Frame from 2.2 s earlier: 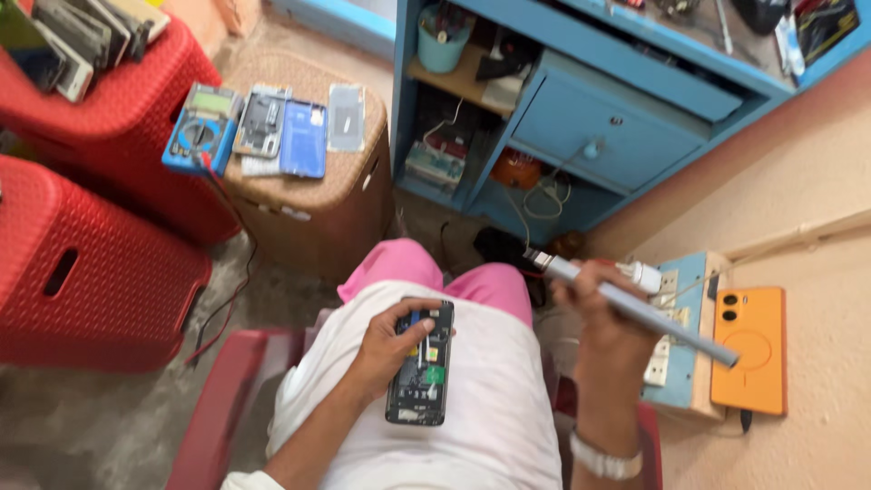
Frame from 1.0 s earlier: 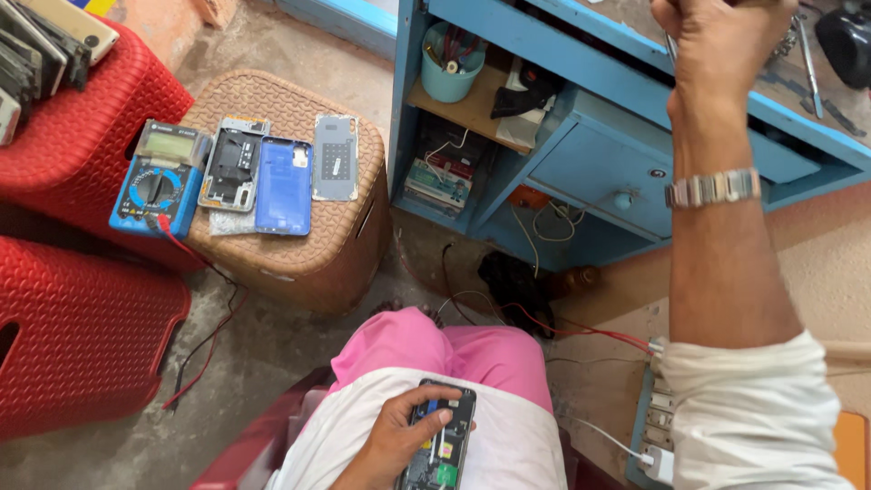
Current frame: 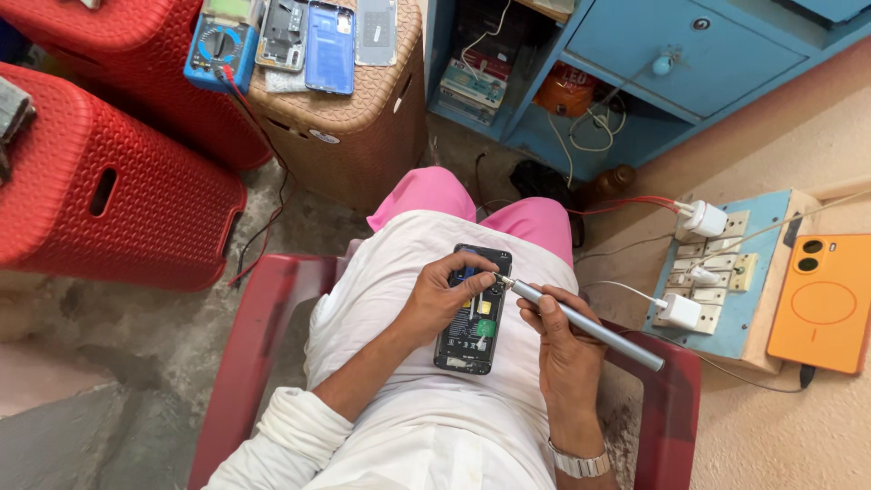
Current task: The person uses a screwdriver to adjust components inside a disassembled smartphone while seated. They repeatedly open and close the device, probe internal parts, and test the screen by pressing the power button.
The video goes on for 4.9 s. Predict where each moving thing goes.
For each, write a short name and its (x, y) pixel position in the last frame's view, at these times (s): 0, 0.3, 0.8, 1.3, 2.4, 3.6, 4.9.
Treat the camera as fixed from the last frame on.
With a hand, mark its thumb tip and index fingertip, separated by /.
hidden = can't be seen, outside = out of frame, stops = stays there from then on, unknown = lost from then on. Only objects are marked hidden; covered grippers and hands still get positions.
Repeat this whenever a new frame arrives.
silver pen-style screwdriver: (585, 324) (592, 325) (591, 326) (580, 325) (556, 324) (548, 320) (675, 288)
left hand: (490, 279)/(495, 271) (489, 278)/(497, 275) (488, 277)/(496, 275) (489, 279)/(461, 212) (483, 287)/(457, 219) (476, 287)/(455, 217) (477, 277)/(445, 214)
right hand: (548, 302)/(546, 286) (551, 302)/(549, 287) (542, 301)/(543, 287) (531, 296)/(533, 279) (497, 295)/(508, 274) (489, 293)/(499, 272) (636, 254)/(637, 241)

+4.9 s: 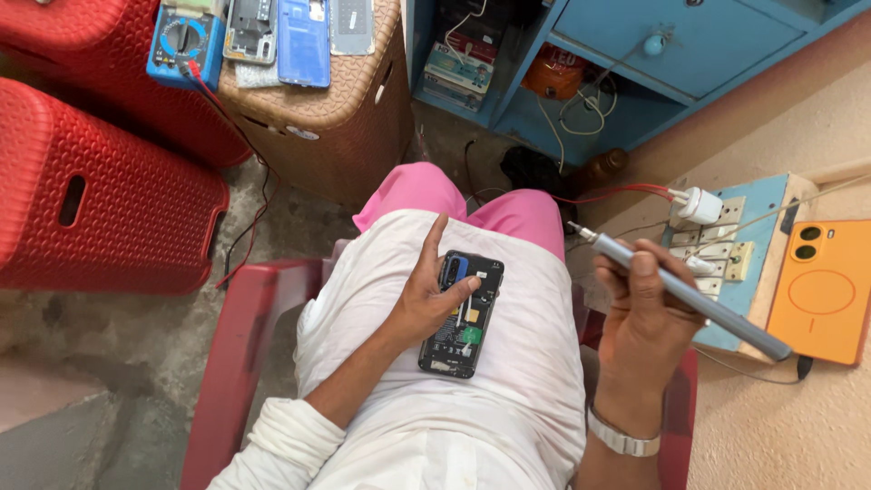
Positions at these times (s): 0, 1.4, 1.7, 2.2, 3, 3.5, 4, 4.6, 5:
black smartphone with back cover removed: (460, 314) (462, 307) (459, 315) (453, 321) (456, 327) stops
silver pen-style screwdriver: (685, 293) hidden outside (575, 331) (577, 342) (574, 343) (576, 346) (576, 348) (584, 350)
left hand: (477, 282)/(441, 216) (471, 295)/(456, 244) (470, 281)/(472, 253) (467, 289)/(475, 275) (475, 296)/(482, 288) (475, 297)/(482, 290) (475, 298)/(482, 292) (476, 300)/(483, 294) (473, 301)/(482, 270)
right hand: (643, 258)/(644, 243) outside outside (535, 305)/(532, 293) (532, 318)/(531, 302) (524, 319)/(523, 303) (524, 321)/(525, 305) (522, 324)/(524, 308) (532, 318)/(535, 304)

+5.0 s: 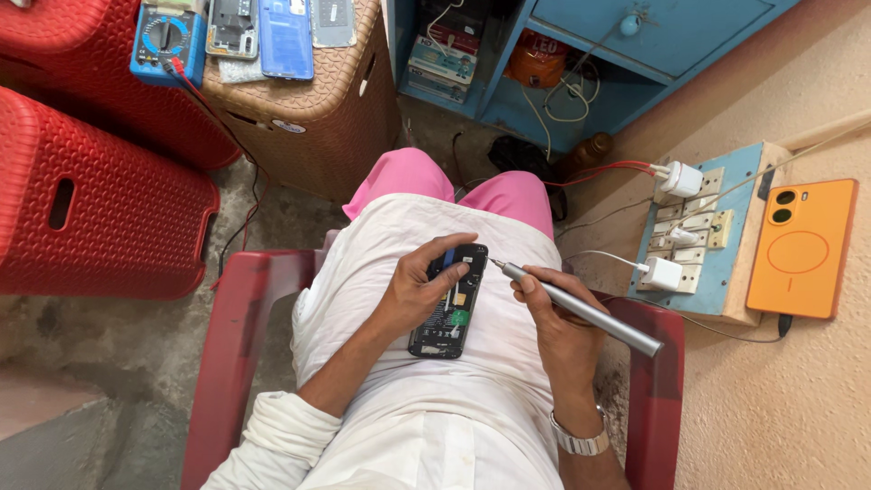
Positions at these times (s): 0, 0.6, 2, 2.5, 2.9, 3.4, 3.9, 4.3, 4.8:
black smartphone with back cover removed: (449, 302) (448, 300) (449, 301) (433, 271) (514, 257) (493, 238) (499, 236) (480, 247) (453, 247)
silver pen-style screwdriver: (578, 308) (564, 306) (557, 310) (530, 282) (530, 286) (546, 279) (562, 278) (544, 284) (585, 290)
left hand: (468, 270)/(476, 240) (471, 274)/(471, 222) (469, 274)/(467, 219) (435, 231)/(386, 174) (531, 321)/(493, 208) (527, 276)/(454, 190) (481, 260)/(478, 199) (489, 263)/(469, 199) (475, 261)/(450, 199)
right hand: (526, 281)/(528, 267) (509, 280)/(516, 263) (500, 282)/(510, 265) (503, 286)/(491, 279) (514, 299)/(497, 276) (523, 277)/(506, 281) (528, 272)/(516, 258) (500, 290)/(497, 267) (552, 276)/(538, 266)

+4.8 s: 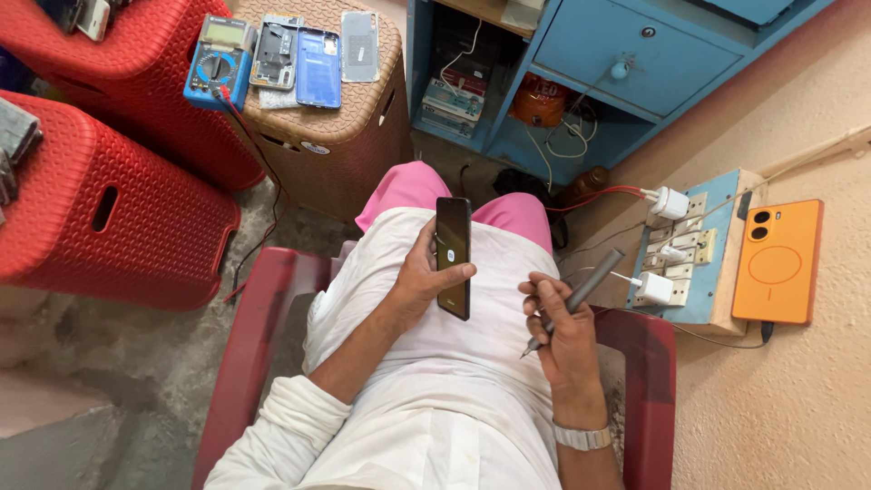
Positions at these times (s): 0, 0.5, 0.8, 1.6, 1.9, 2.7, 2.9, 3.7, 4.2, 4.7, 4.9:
black smartphone with back cover removed: (453, 257) (471, 257) (475, 256) (477, 258) (471, 255) (482, 241) (489, 246) (502, 280) stops
silver pen-style screwdriver: (574, 299) (518, 298) (523, 295) (528, 292) (524, 290) (523, 274) (537, 280) (546, 278) stops
left hand: (473, 269)/(451, 215) (467, 262)/(458, 213) (459, 243)/(463, 219) (456, 227)/(470, 223) (450, 223)/(465, 223) (501, 230)/(479, 189) (466, 209)/(478, 201) (486, 243)/(486, 244) (486, 243)/(483, 248) (480, 240)/(480, 247) (480, 238)/(481, 244)
right hand: (544, 286)/(531, 277) (490, 304)/(491, 291) (495, 300)/(494, 289) (498, 298)/(497, 287) (497, 296)/(495, 286) (493, 287)/(498, 273) (509, 282)/(509, 272) (520, 279)/(518, 273) (524, 282)/(523, 275) stops

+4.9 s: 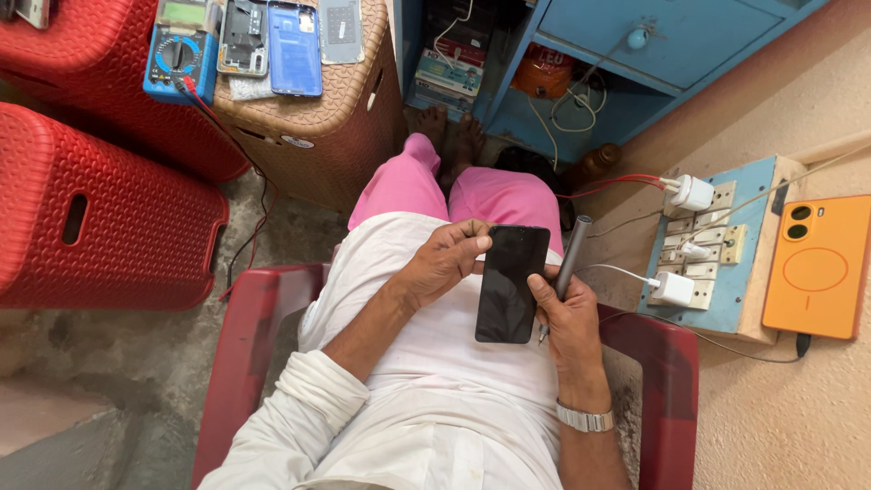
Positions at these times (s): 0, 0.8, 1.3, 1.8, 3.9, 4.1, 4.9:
silver pen-style screwdriver: (563, 275) (560, 274) (563, 273) (561, 271) (581, 289) (576, 296) (566, 269)
left hand: (486, 238)/(487, 244) (492, 237)/(490, 238) (492, 223)/(497, 228) (488, 219)/(495, 224) outside outside (494, 239)/(514, 246)

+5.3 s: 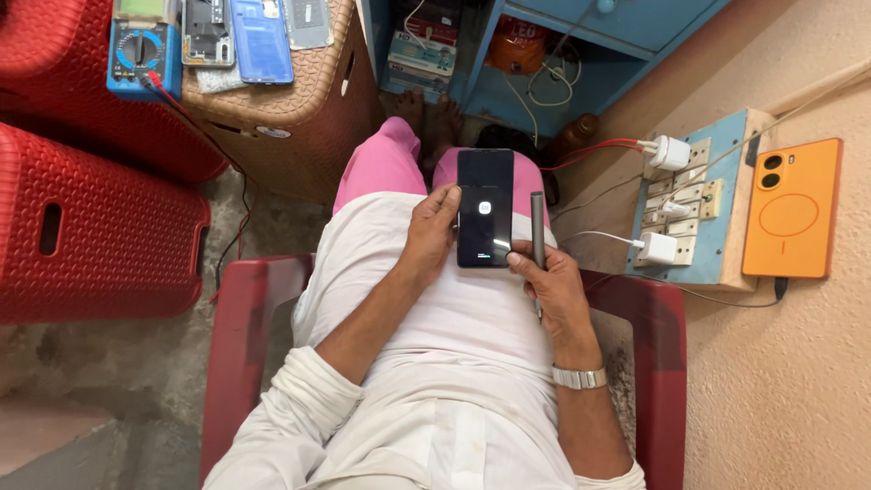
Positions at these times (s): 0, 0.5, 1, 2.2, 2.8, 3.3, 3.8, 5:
black smartphone with back cover removed: (485, 208) (476, 203) (468, 197) stops
silver pen-style screwdriver: (538, 252) (541, 241) (538, 233) (537, 232) (537, 231) (536, 231) hidden (538, 232)
left hand: (459, 180)/(478, 181) (446, 173)/(474, 176) (438, 166)/(465, 173) (441, 167)/(467, 175) (441, 167)/(466, 175) (442, 167)/(467, 168) stops
right hand: (509, 259)/(509, 249) (520, 238)/(512, 236) (518, 223)/(513, 215) stops

